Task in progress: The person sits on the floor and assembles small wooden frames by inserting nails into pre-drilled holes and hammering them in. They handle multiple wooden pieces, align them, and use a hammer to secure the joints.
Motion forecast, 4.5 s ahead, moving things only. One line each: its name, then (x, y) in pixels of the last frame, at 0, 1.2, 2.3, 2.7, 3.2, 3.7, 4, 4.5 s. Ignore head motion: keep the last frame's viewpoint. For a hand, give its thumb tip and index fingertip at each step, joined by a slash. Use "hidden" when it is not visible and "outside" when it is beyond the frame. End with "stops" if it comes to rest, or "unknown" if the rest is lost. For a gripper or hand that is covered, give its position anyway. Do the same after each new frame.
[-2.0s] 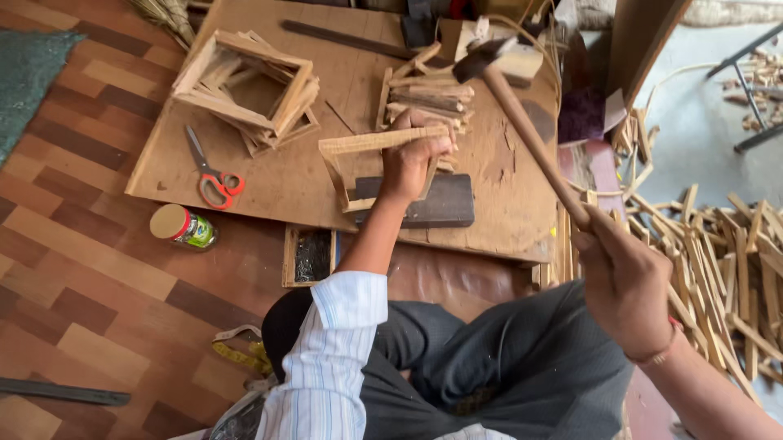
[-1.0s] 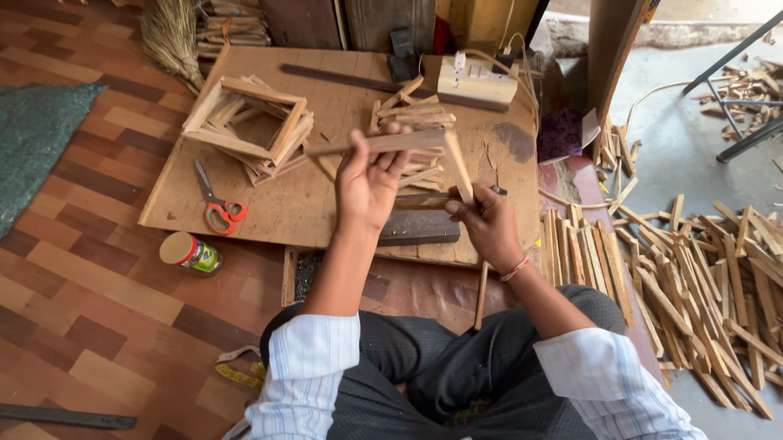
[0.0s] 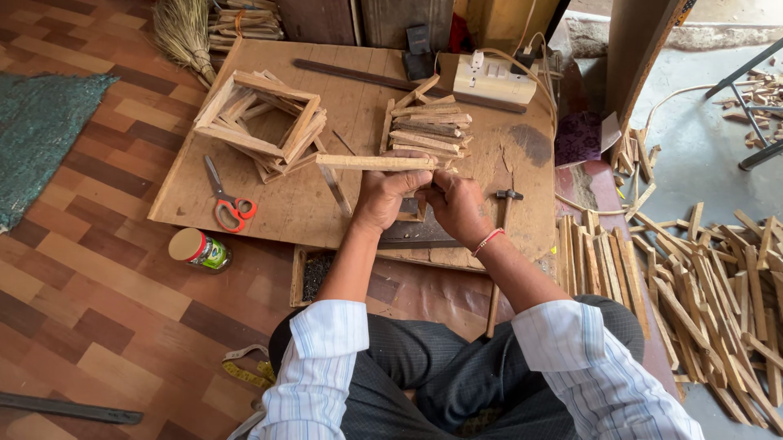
hammer with wooden handle: (500, 257) (526, 189) (500, 184) (502, 194) (509, 241) (495, 249) stops
rectangular wooden frame: (373, 189) (379, 202) (377, 204) (376, 200) (330, 111) (269, 111) stops
left hand: (422, 176)/(423, 159) (428, 168)/(428, 162) (428, 164)/(427, 164) (427, 164)/(424, 162) (396, 155)/(386, 143) (387, 177)/(381, 164) (400, 188)/(405, 182) (396, 178)/(397, 171)
right hand: (421, 189)/(427, 186) (533, 260)/(525, 253) (552, 252)/(551, 226) (549, 260)/(549, 246) (501, 269)/(498, 265) (497, 268)/(506, 258) (581, 228)/(583, 226) (561, 247)/(569, 245)

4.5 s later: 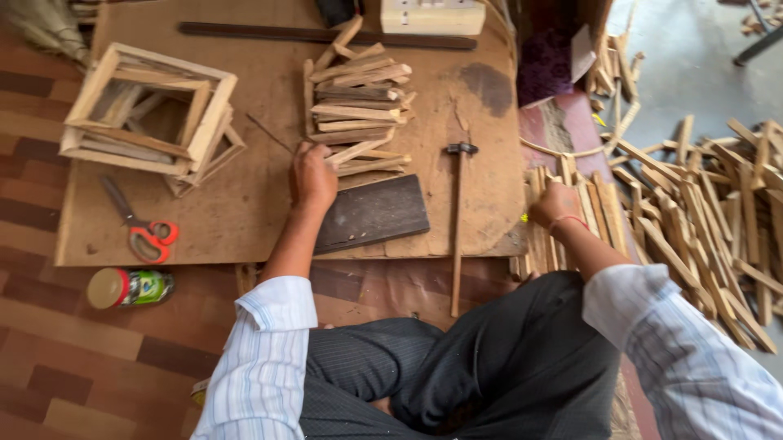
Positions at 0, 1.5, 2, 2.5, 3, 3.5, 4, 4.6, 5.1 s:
hammer with wooden handle: (459, 226) (459, 226) (459, 226) (459, 226) (473, 204) (462, 142) (446, 178) (473, 146) (459, 172)
short wooden stick: (355, 150) (297, 193) (288, 179) (286, 184) (283, 174) (296, 168) (292, 168) (291, 170) (283, 172)
long wooden stick: (547, 202) (362, 206) (361, 205) (360, 206) (347, 203) (354, 198) (350, 203) stops
left hand: (332, 160)/(330, 151) (362, 187)/(356, 168) (353, 177)/(351, 154) (347, 173)/(346, 157) (346, 162)/(343, 153) (360, 160)/(355, 151) (353, 161)/(350, 151) (353, 159)/(349, 151) (346, 165)/(340, 153)
right hand: (536, 201)/(545, 197) (365, 195)/(365, 187) (359, 188)/(362, 179) (365, 198)/(371, 180) (474, 239)/(466, 237) (531, 254)/(528, 223) (527, 252)/(523, 217) (535, 247)/(530, 216) (519, 246)/(519, 213)

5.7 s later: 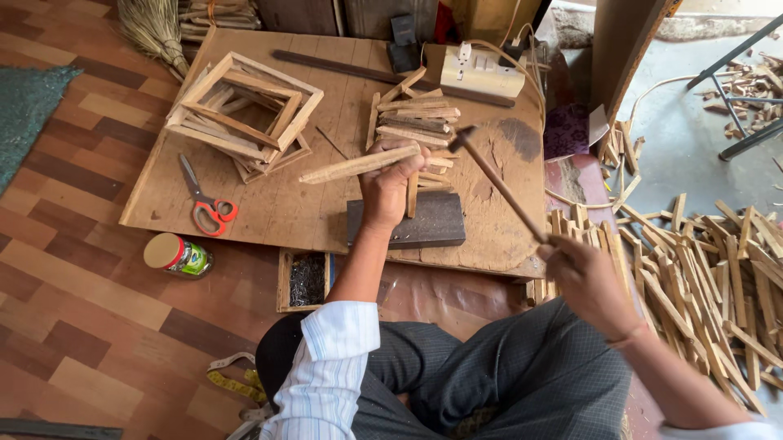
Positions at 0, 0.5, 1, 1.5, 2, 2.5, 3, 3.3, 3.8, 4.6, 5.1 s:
hammer with wooden handle: (504, 192) (479, 262) (479, 262) (479, 262) (479, 262) (479, 262) (479, 262) (479, 262) (479, 262) (480, 245) (517, 194)
short wooden stick: (361, 164) (381, 191) (498, 138) stops
long wooden stick: (412, 193) (442, 231) (527, 182) stops
short wooden stick: hidden hidden (426, 141) (409, 143) (387, 199) (376, 207) (401, 193) (370, 190) (365, 190) (374, 185) (374, 183)
long wooden stick: hidden hidden hidden hidden (589, 250) (575, 227) (463, 207) (419, 214) (420, 213) stops
left hand: (414, 157)/(415, 149) (434, 182)/(437, 172) (408, 144)/(415, 124) (409, 162)/(402, 153) (415, 216)/(408, 209) (424, 212)/(422, 201) (453, 199)/(448, 182) (426, 193)/(427, 177) (417, 191)/(417, 175) (429, 177)/(424, 172) (430, 175)/(425, 172)
right hand: (542, 254)/(536, 246) (453, 276)/(469, 257) (525, 193)/(542, 192) (561, 250)/(578, 247) (574, 250)/(579, 246) (570, 219)/(571, 208) (442, 207)/(446, 198) (423, 204)/(426, 192) (417, 206)/(420, 194) (480, 268)/(471, 279) (572, 270)/(571, 245)

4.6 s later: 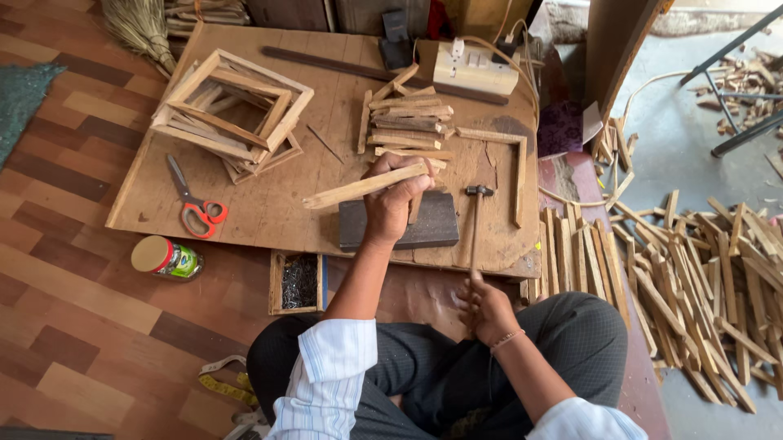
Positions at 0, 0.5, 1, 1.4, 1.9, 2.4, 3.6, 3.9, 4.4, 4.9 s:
hammer with wooden handle: (475, 244) (513, 194) (505, 203) (537, 171) (511, 192) (494, 234) (467, 272) stops
short wooden stick: (491, 136) (491, 136) (491, 136) (491, 136) (491, 136) (491, 136) (532, 91) (493, 132) (449, 166) (435, 257)
long wooden stick: (521, 182) (521, 182) (521, 182) (521, 182) (521, 182) (521, 182) (555, 173) (535, 208) (490, 219) (454, 282)
short wooden stick: (366, 186) (366, 184) (368, 183) (366, 185) (367, 185) (356, 148) (522, 120) (457, 249) (414, 267) (417, 272)
long wooden stick: (415, 208) (413, 209) (413, 206) (414, 203) (416, 206) (409, 177) (492, 177) (409, 206) (373, 234) (396, 230)
left hand: (422, 177)/(417, 173) (423, 176)/(418, 173) (424, 174)/(421, 166) (423, 174)/(417, 168) (422, 175)/(416, 168) (418, 196)/(417, 194) (476, 199)/(474, 196) (419, 158)/(420, 146) (391, 177)/(397, 170) (409, 198)/(425, 181)
right hand: (475, 267)/(466, 279) (567, 272)/(566, 246) (563, 267)/(559, 241) (570, 261)/(569, 234) (560, 267)/(559, 245) (499, 275)/(492, 286) (555, 194)/(541, 190) (526, 241)/(513, 233) (468, 250)/(475, 236) (412, 190)/(410, 178)

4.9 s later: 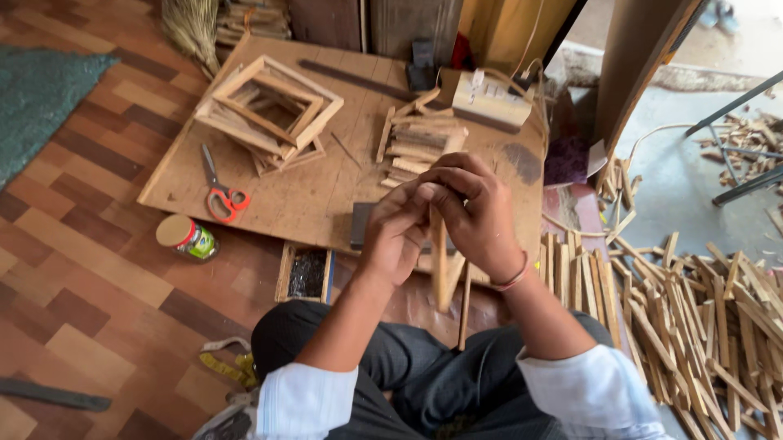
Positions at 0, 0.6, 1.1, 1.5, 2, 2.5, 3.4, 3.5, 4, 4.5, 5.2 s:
hammer with wooden handle: (467, 287) (467, 287) (467, 287) (467, 287) (471, 258) (514, 188) (501, 211) (492, 215) (499, 242) (486, 270) (486, 270)
short wooden stick: (439, 257) (376, 161) (372, 182) (375, 180) (379, 179) (378, 182) (377, 182) (377, 182) (364, 168) (425, 216) (365, 211)
long wooden stick: (454, 279) (327, 194) (334, 205) (337, 204) (337, 211) (336, 215) (333, 216) (332, 215) (328, 204) (467, 186) (423, 215)
short wooden stick: (422, 262) (404, 262) (354, 224) (354, 226) (361, 232) (361, 235) (360, 238) (360, 237) (358, 234) (395, 152) (393, 160)
long wooden stick: (407, 224) (429, 223) (420, 217) (419, 218) (421, 212) (420, 212) (420, 210) (420, 210) (415, 195) (349, 178) (347, 178)
left hand: (422, 195)/(438, 183) (439, 177)/(438, 169) (423, 191)/(424, 178) (426, 190)/(426, 178) (433, 183)/(425, 180) (434, 182)/(427, 180) (431, 181)/(425, 177) (430, 181)/(424, 176) (435, 192)/(433, 191) (377, 140)/(395, 144) (417, 179)/(419, 167)
right hand: (426, 184)/(426, 174) (425, 227)/(426, 219) (418, 213)/(421, 210) (417, 215)/(423, 214) (471, 289)/(459, 296) (558, 279)/(556, 258) (549, 274)/(552, 252) (539, 279)/(541, 257) (504, 291)/(491, 292) (461, 230)/(479, 207) (430, 201)/(435, 187)

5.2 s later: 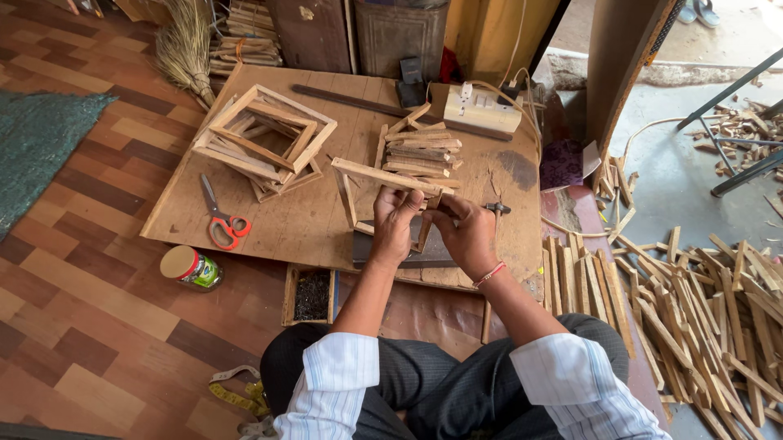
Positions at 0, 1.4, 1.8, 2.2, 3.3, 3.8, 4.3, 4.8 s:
hammer with wooden handle: (491, 279) (498, 259) (500, 218) (548, 203) (501, 226) (499, 265) (496, 265) (495, 275)
short wooden stick: (367, 230) (363, 247) (363, 256) (364, 256) (364, 259) (294, 180) (242, 151) (242, 151)
long wooden stick: (425, 230) (424, 230) (422, 231) (422, 230) (424, 222) (366, 129) (307, 137) (307, 137)
short wooden stick: (391, 177) (379, 196) (383, 203) (384, 201) (383, 195) (307, 91) (281, 101) (281, 101)
long wooden stick: (347, 198) (340, 227) (342, 240) (343, 239) (341, 240) (248, 139) (218, 111) (218, 111)
left hand: (417, 194)/(417, 183) (432, 203)/(423, 198) (435, 204)/(429, 197) (435, 200)/(431, 196) (435, 193)/(431, 184) (373, 175)/(364, 148) (344, 161)/(335, 137) (396, 187)/(402, 178)
right hand: (430, 215)/(435, 201) (490, 288)/(496, 282) (552, 286)/(552, 269) (563, 280)/(559, 258) (532, 288)/(527, 285) (490, 290)/(489, 295) (484, 292)/(485, 290) (580, 267)/(579, 265)

